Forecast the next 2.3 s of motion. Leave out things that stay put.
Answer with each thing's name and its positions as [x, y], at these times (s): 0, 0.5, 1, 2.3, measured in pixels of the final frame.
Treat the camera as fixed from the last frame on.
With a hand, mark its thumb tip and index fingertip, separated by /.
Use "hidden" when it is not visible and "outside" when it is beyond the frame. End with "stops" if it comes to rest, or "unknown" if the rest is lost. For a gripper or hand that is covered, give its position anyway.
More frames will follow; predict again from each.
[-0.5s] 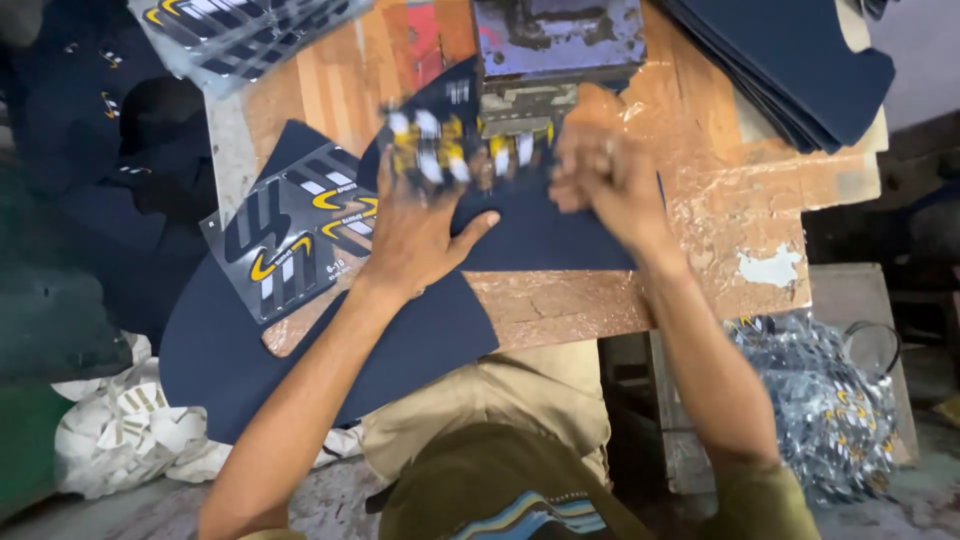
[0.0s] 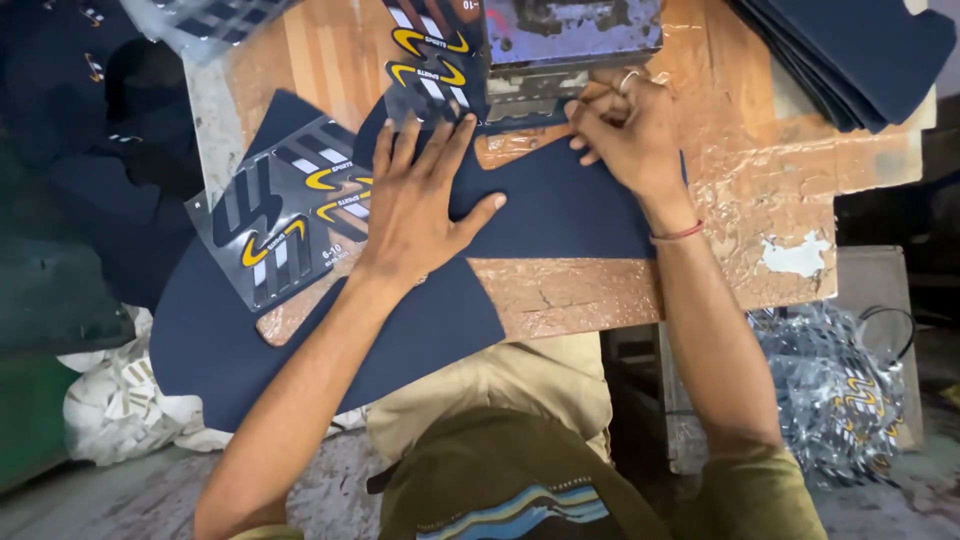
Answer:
clear transfer sheet with yellow and white logos: [288, 214] [288, 214] [288, 214] [408, 507]
navy fabric shoe upper: [233, 348] [233, 348] [233, 348] [370, 356]
left hand: [498, 194]/[464, 113] [500, 199]/[463, 114] [410, 180]/[378, 105] [407, 217]/[385, 160]
right hand: [571, 102]/[583, 71] [573, 103]/[582, 77] [595, 157]/[603, 127] [480, 451]/[464, 461]

